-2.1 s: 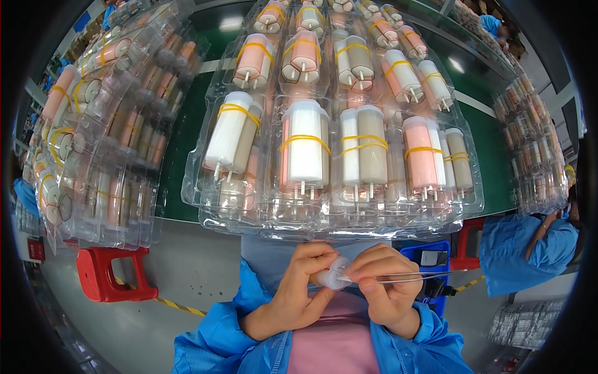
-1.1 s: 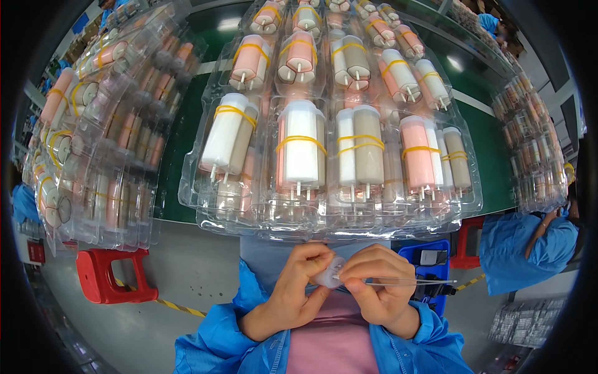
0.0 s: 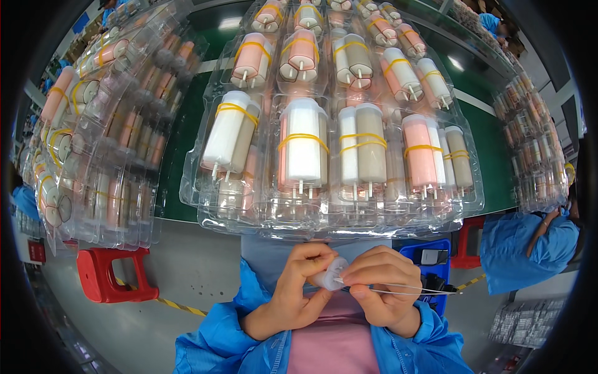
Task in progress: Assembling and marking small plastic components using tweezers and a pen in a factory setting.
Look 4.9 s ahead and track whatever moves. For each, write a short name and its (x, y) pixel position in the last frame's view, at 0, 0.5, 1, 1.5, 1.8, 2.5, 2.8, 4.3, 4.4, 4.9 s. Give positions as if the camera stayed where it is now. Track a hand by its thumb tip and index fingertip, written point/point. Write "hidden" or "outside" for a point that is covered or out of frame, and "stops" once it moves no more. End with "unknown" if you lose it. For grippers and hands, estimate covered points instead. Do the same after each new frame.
metal tweezers with white tips: (398, 289) (398, 286) (397, 280) (405, 275) (406, 281) (407, 277) (407, 282) (408, 280) (408, 280) (406, 287)
left hand: (334, 285)/(330, 258) (335, 283)/(331, 255) (336, 288)/(329, 258) (340, 292)/(333, 261) stops
right hand: (343, 287)/(348, 279) (339, 284)/(345, 275) (348, 284)/(353, 277) (359, 279)/(362, 267) (356, 283)/(359, 273) (356, 281)/(360, 272) (354, 284)/(358, 275) (356, 281)/(360, 273) (356, 282)/(359, 274) (350, 284)/(354, 277)

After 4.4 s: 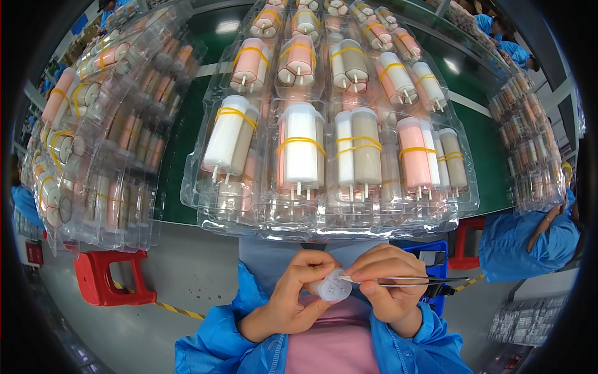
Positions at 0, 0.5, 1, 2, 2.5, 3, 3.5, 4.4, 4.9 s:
metal tweezers with white tips: (404, 280) (402, 287) (393, 286) (404, 288) (401, 296) (401, 296) (401, 298) (399, 299) (407, 289)
left hand: (337, 297)/(331, 268) (335, 296)/(330, 268) (330, 286)/(335, 266) (335, 301)/(328, 266) stops
right hand: (352, 283)/(355, 275) (347, 285)/(350, 278) (343, 279)/(347, 273) (353, 288)/(357, 277) (346, 291)/(350, 280) (344, 291)/(350, 280) (343, 291)/(349, 280) (343, 293)/(347, 283) (361, 296)/(364, 274)

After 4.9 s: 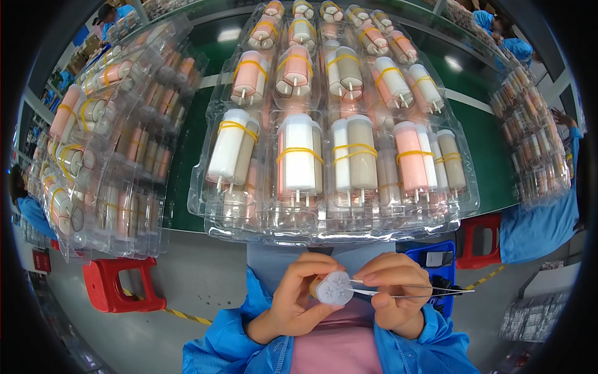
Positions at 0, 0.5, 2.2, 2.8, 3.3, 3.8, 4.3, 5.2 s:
metal tweezers with white tips: (409, 291) (411, 282) (399, 285) (400, 283) (400, 284) (400, 283) (397, 294) (401, 288)
left hand: (343, 304)/(335, 267) (345, 297)/(334, 257) (344, 295)/(343, 255) (341, 294)/(342, 256) (341, 294)/(340, 256) (341, 293)/(342, 257) (339, 293)/(339, 257) (344, 296)/(341, 258)
right hand: (363, 299)/(366, 277) (383, 290)/(376, 266) (353, 287)/(358, 276) (352, 285)/(356, 276) (351, 287)/(356, 276) (350, 286)/(354, 278) (339, 290)/(345, 280) (348, 289)/(354, 279)

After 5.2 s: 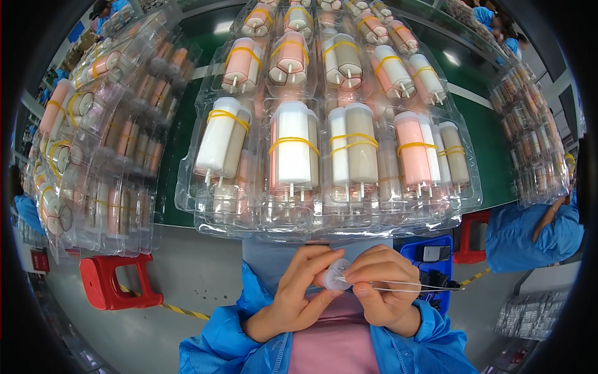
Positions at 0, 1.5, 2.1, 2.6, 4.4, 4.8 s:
metal tweezers with white tips: (400, 285) (420, 284) (366, 272) (498, 122) (456, 163) (455, 164)
rubber-banded three-bottle bundle with cap: (332, 276) (330, 291) (341, 286) (446, 151) hidden (333, 17)
left hand: (341, 292)/(338, 253) (342, 300)/(333, 275) (354, 295)/(348, 268) (346, 282)/(327, 265) (367, 49)/(361, 24) (362, 42)/(359, 15)
right hand: (346, 286)/(351, 275) (388, 294)/(379, 279) (344, 309)/(360, 268) (440, 185)/(480, 119) (444, 159)/(441, 153) (443, 158)/(440, 152)

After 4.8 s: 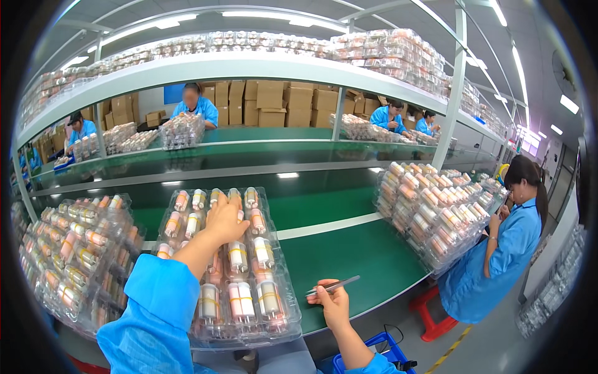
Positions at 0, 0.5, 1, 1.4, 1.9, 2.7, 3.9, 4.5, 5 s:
metal tweezers with white tips: (334, 286) (332, 287) (345, 298) (356, 333) (272, 366) (274, 364) (272, 369) (273, 360) (273, 359)
rubber-banded three-bottle bundle with cap: (235, 215) (232, 242) (235, 367) (242, 367) (237, 370) (239, 371) (237, 371) (240, 372) outside
left hand: (240, 224)/(236, 204) (250, 255)/(236, 207) outside/(239, 354) outside/(244, 352) outside/(238, 353) outside/(241, 355) outside/(240, 356) outside/(242, 355) outside/(246, 359)
right hand: (320, 287)/(319, 283) (315, 290)/(317, 285) (320, 303)/(322, 299) (349, 334)/(346, 326) outside/(248, 364) (249, 373)/(249, 365) outside/(242, 367) (248, 370)/(249, 362) (248, 369)/(247, 360)

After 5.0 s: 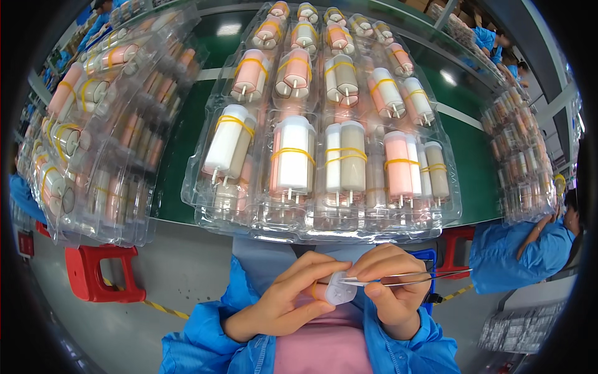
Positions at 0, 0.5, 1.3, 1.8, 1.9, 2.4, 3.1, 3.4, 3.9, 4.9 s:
metal tweezers with white tips: (406, 279) (407, 275) (400, 296) (410, 283) (410, 283) (410, 287) (402, 284) (404, 280) (402, 286) (406, 278)
left hand: (333, 308)/(345, 263) (333, 313)/(346, 267) (334, 302)/(344, 260) (333, 302)/(342, 260) (335, 300)/(340, 257) (334, 298)/(340, 254) (334, 298)/(341, 257) (335, 297)/(343, 257) (330, 293)/(343, 256) (331, 300)/(340, 261)
right hand: (358, 289)/(361, 272) (359, 285)/(363, 274) (347, 286)/(352, 278) (363, 296)/(370, 279) (360, 295)/(365, 280) (367, 294)/(368, 273) (351, 289)/(357, 279) (353, 287)/(359, 278) (346, 286)/(352, 279) (358, 286)/(361, 274)

